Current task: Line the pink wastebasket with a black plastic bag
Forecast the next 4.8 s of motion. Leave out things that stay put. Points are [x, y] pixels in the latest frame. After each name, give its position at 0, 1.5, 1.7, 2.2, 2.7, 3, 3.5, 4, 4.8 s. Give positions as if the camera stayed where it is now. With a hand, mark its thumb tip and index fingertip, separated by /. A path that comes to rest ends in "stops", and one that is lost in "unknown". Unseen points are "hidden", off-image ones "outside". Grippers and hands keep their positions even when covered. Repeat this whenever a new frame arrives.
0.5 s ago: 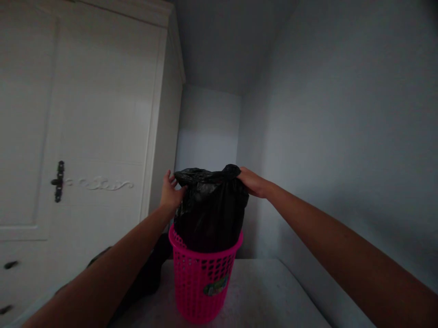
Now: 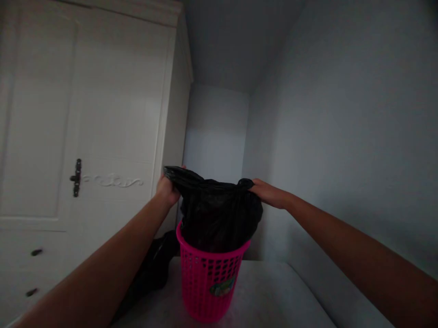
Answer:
black garbage bag with contents: [217, 219] [220, 231] [217, 236] [215, 237] [214, 238] [214, 239] [217, 238] [216, 237] [207, 232]
left hand: [183, 170]/[182, 169] [221, 210]/[214, 204] [211, 196]/[208, 194] [222, 204]/[216, 196] [215, 200]/[218, 200] [215, 208]/[224, 197] [222, 214]/[229, 214] [218, 201]/[223, 207] [197, 199]/[197, 205]
right hand: [237, 190]/[240, 196] [242, 188]/[235, 197] [230, 193]/[233, 199] [218, 201]/[220, 196] [208, 197]/[208, 207] [215, 201]/[216, 206] [214, 213]/[216, 215] [222, 223]/[216, 200] [243, 220]/[238, 226]

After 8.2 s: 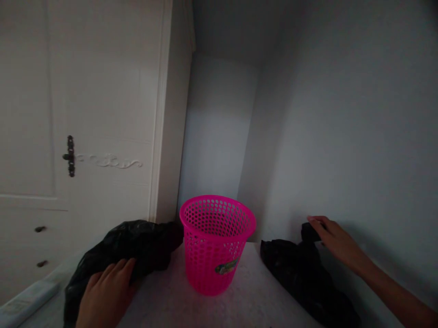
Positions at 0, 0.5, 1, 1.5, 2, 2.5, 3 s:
empty black plastic bag: [120, 257] [157, 170] [219, 182] [227, 213] [218, 225] [216, 227] [214, 229]
left hand: [127, 275]/[136, 261] [134, 173]/[128, 166] [193, 193]/[210, 179] [181, 225]/[190, 227] [186, 249]/[183, 257] [179, 209]/[184, 209] [182, 215]/[177, 208]
right hand: [310, 218]/[309, 221] [267, 192]/[269, 175] [254, 188]/[240, 181] [258, 237]/[250, 225] [261, 247]/[251, 239] [244, 207]/[243, 207] [243, 207]/[242, 211]

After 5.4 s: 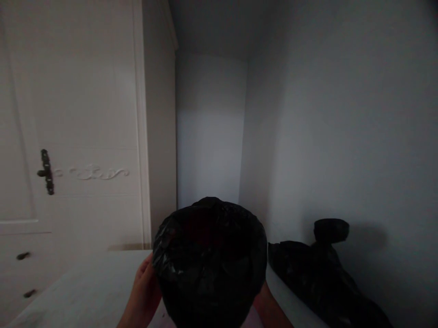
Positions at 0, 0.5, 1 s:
left hand: [161, 257]/[166, 253] [163, 257]/[159, 246] [168, 257]/[169, 249]

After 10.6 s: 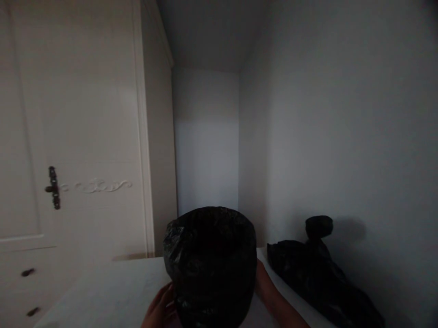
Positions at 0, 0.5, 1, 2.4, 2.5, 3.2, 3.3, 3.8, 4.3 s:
empty black plastic bag: [211, 262] [212, 265] [213, 249] [214, 246] [214, 245] [217, 250] [217, 244] [207, 227] [186, 188]
pink wastebasket: [211, 284] [212, 314] [209, 304] stops
left hand: [173, 285]/[174, 285] [164, 286]/[164, 268] [164, 257]/[163, 244] [171, 257]/[177, 251] [171, 253]/[177, 246] [186, 271]/[190, 277] [183, 256]/[189, 259] [171, 236]/[178, 234] [168, 201]/[162, 173]
right hand: [243, 253]/[241, 256] [255, 251]/[252, 244] [258, 230]/[255, 220] [256, 237]/[251, 220] [254, 235]/[250, 224] [255, 237]/[252, 232] [254, 229]/[256, 236] [244, 210]/[241, 209] [220, 176]/[218, 182]

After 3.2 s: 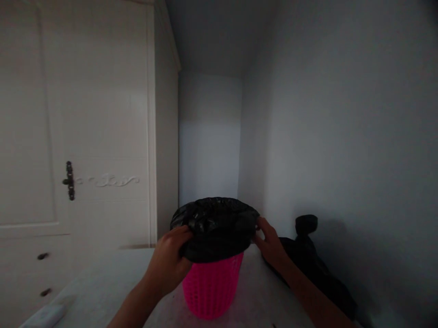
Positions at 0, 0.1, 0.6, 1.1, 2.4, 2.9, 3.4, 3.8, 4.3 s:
black garbage bag with contents: [311, 272] [311, 272] [311, 272] [311, 272] [311, 272] [298, 272] [295, 269] [270, 207] [222, 202]
empty black plastic bag: [215, 229] [215, 224] [207, 215] [193, 181] [104, 282] [91, 285] stops
left hand: [189, 250]/[192, 254] [187, 238]/[192, 241] [176, 224]/[182, 224] [175, 194]/[171, 170] [142, 248]/[145, 235] [166, 225]/[184, 239] [179, 267]/[189, 271] [171, 264]/[179, 262] [182, 189]/[183, 181]
right hand: [248, 228]/[246, 225] [247, 221]/[249, 227] [241, 206]/[238, 205] [220, 175]/[218, 180] [302, 226]/[309, 210] [304, 255]/[307, 248] [298, 242]/[298, 242] [277, 176]/[284, 181] [222, 163]/[223, 163]

